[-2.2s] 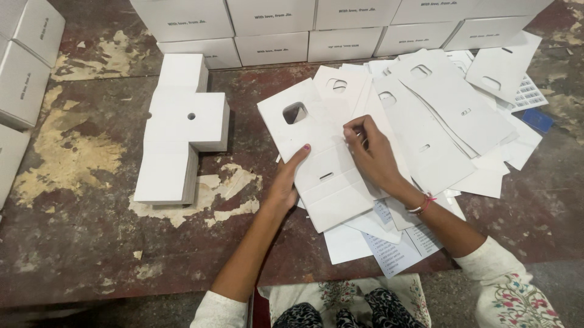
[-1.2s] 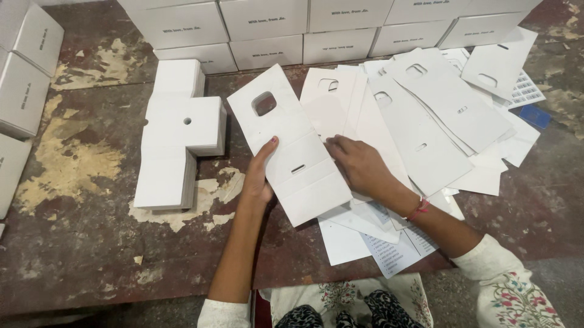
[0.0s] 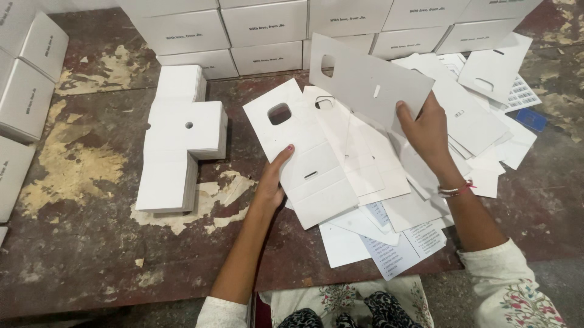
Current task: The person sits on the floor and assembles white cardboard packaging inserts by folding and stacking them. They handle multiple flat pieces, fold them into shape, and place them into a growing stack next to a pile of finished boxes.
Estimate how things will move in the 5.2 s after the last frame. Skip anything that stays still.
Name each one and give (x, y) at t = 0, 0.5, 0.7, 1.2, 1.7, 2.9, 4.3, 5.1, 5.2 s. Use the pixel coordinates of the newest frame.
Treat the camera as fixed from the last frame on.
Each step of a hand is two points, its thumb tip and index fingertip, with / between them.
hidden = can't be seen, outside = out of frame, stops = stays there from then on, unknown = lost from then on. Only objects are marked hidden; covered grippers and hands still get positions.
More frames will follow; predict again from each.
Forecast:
thick stack of white cardboard inserts: (300, 153) (301, 154) (301, 153) (294, 169) (294, 151) (309, 158) (337, 149) (336, 145) (325, 120)
white cardboard insert with cutout: (370, 84) (362, 99) (364, 96) (312, 126) (298, 145) (311, 158) hidden hidden hidden
left hand: (292, 149)/(288, 152) (291, 149)/(291, 149) (292, 149)/(291, 148) (274, 142)/(279, 149) (281, 143)/(287, 144) (301, 154)/(300, 152) (298, 152)/(284, 137) (307, 169)/(285, 136) (306, 166)/(273, 123)
right hand: (399, 101)/(409, 84) (393, 106)/(398, 92) (395, 103)/(399, 89) (349, 140)/(351, 120) (332, 168)/(332, 134) (334, 158)/(332, 126) (335, 161)/(340, 145) (343, 154)/(345, 138) (355, 135)/(362, 109)

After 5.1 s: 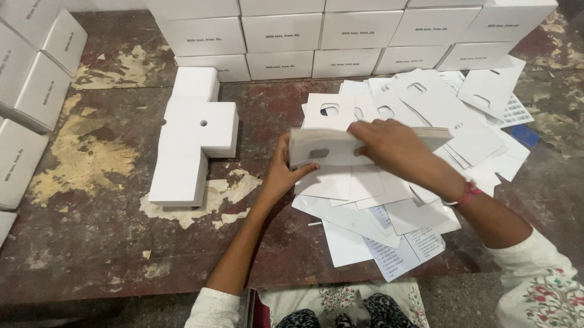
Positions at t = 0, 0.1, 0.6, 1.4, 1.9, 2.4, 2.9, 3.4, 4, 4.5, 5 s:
thick stack of white cardboard inserts: (347, 146) (340, 121) (352, 100) (339, 109) (280, 128) (265, 129) (259, 129) stops
left hand: (317, 169)/(297, 137) (317, 164)/(287, 123) (338, 136)/(316, 117) (328, 144)/(310, 127) (280, 143)/(262, 134) (258, 168)/(243, 155) (249, 166)/(236, 160) (254, 180)/(231, 159) (251, 180)/(234, 160) (252, 180)/(235, 159) (259, 174)/(231, 159)
right hand: (354, 154)/(356, 139) (367, 135)/(374, 112) (357, 129)/(365, 99) (343, 139)/(348, 114) (287, 126)/(286, 121) (271, 124)/(281, 130) (264, 128)/(283, 111) (265, 128)/(286, 112) (264, 127)/(290, 112) (264, 128)/(289, 115) (270, 123)/(293, 102)

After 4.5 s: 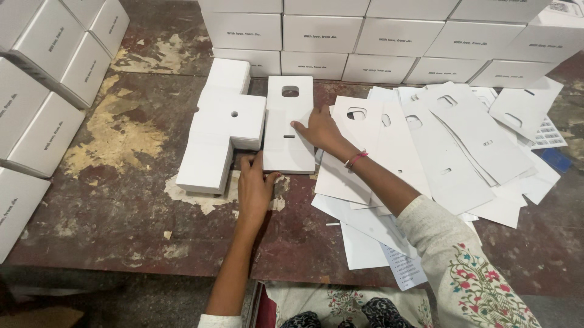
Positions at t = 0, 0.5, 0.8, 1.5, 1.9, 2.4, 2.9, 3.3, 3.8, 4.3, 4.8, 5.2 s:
thick stack of white cardboard inserts: (289, 125) (293, 124) (293, 123) (291, 118) (289, 119) (289, 120) (288, 119) (287, 120) (290, 119) (336, 115) stops
white cardboard insert with cutout: (348, 149) (348, 149) (348, 149) (348, 149) (348, 149) (348, 149) (348, 149) (348, 149) (348, 149) (351, 150) (387, 162) (376, 168)
left hand: (277, 174)/(262, 152) (285, 169)/(259, 151) (285, 170)/(259, 151) (284, 171)/(260, 151) (283, 171)/(260, 151) (283, 172)/(259, 152) (282, 172)/(260, 152) (282, 172)/(259, 152) (281, 171)/(260, 151) (329, 184)/(313, 164) (326, 145)/(331, 137) (335, 140)/(358, 151)
right hand: (292, 125)/(317, 115) (299, 121)/(322, 102) (304, 103)/(299, 91) (302, 101)/(295, 97) (305, 101)/(297, 91) (308, 101)/(295, 96) (301, 99)/(294, 95) (300, 99)/(296, 95) (313, 97)/(303, 85) (353, 137)/(358, 118) (406, 120)/(405, 115) (387, 138)/(389, 139)

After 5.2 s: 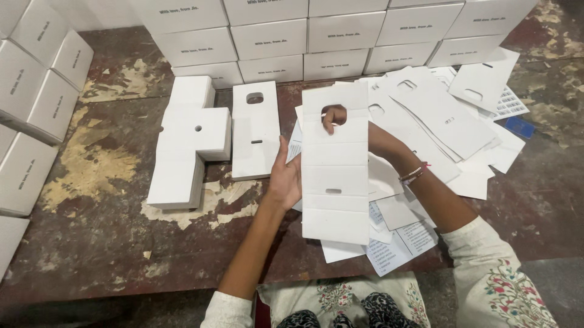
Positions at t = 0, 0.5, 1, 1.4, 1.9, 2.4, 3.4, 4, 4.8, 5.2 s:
white cardboard insert with cutout: (335, 163) (293, 139) (282, 135) (279, 133) (308, 150) (287, 140) hidden hidden (288, 131) (291, 131)
white cardboard insert with cutout: (334, 150) (338, 152) (336, 156) (349, 150) (374, 127) (318, 154) (275, 134) (266, 132) (291, 141) (298, 146)
white cardboard insert with cutout: hidden (365, 142) (365, 142) (365, 142) hidden hidden (340, 149) (355, 161) (331, 172) (339, 161)
thin stack of white cardboard inserts: hidden hidden hidden hidden hidden (317, 154) (275, 134) (266, 132) (291, 145) (298, 150)
left hand: (291, 141)/(320, 148) (280, 142)/(274, 134) (270, 142)/(266, 131) (266, 142)/(261, 129) (295, 149)/(287, 138) (311, 152)/(296, 140) (273, 141)/(266, 135) (263, 136)/(256, 129) (289, 149)/(282, 138) (296, 154)/(291, 145)
right hand: (332, 133)/(336, 133) (331, 139)/(332, 119) (320, 143)/(318, 120) (315, 131)/(326, 115) (388, 78)/(383, 74) (329, 118)/(334, 107) (335, 122)/(341, 112) (322, 154)/(342, 129) (353, 103)/(342, 103) (342, 129)/(349, 131)

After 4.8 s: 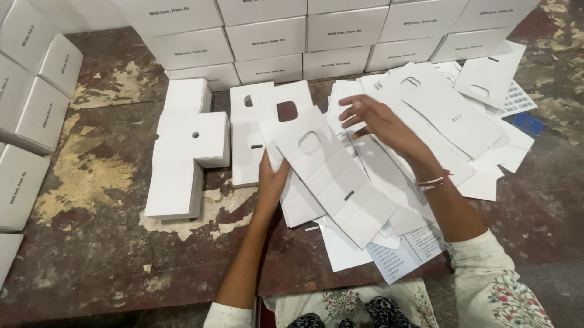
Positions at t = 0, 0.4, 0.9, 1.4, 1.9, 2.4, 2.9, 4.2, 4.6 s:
white cardboard insert with cutout: (335, 178) (344, 167) (318, 163) (317, 165) (324, 170) (325, 171) (318, 171) hidden hidden
white cardboard insert with cutout: (415, 146) (415, 146) (415, 146) (415, 146) (407, 141) (408, 148) (376, 152) (326, 167) (327, 169)
white cardboard insert with cutout: hidden hidden (401, 180) (401, 180) (401, 180) (401, 180) (401, 180) (398, 168) (396, 172)
thin stack of white cardboard inserts: (293, 150) (300, 155) (318, 163) (317, 165) (324, 170) (325, 171) (320, 171) (325, 170) (326, 171)
left hand: (291, 155)/(283, 142) (299, 160)/(293, 149) (307, 160)/(303, 153) (311, 161)/(305, 153) (317, 162)/(312, 154) (319, 162)/(310, 153) (312, 158)/(308, 152) (322, 167)/(308, 156) (323, 167)/(309, 155)
right hand: (358, 107)/(346, 106) (347, 133)/(353, 135) (334, 128)/(342, 119) (336, 127)/(349, 123) (392, 127)/(411, 110) (394, 125)/(419, 115) (389, 114)/(386, 120) (373, 160)/(407, 131) (388, 139)/(402, 128)

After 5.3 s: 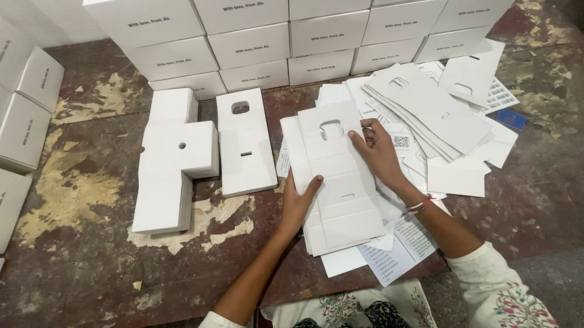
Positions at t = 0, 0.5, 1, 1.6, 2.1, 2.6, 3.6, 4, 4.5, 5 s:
white cardboard insert with cutout: (340, 175) (334, 181) (326, 180) hidden hidden hidden hidden hidden hidden hidden
thin stack of white cardboard inserts: (332, 180) (331, 183) (325, 177) (356, 165) (355, 166) (353, 169) (257, 137) (245, 140) stops
left hand: (321, 177)/(304, 164) (330, 181)/(313, 164) (323, 177)/(306, 159) (302, 175)/(284, 154) (325, 143)/(312, 119) (319, 148)/(310, 137) (245, 196)/(229, 178) (241, 197)/(222, 182) stops
right hand: (350, 134)/(355, 130) (345, 143)/(355, 132) (337, 153)/(341, 138) (362, 167)/(363, 140) (359, 177)/(359, 153) (358, 178)/(359, 157) (254, 126)/(269, 119) (246, 131)/(259, 116) (246, 134)/(265, 114) (247, 134)/(268, 113)

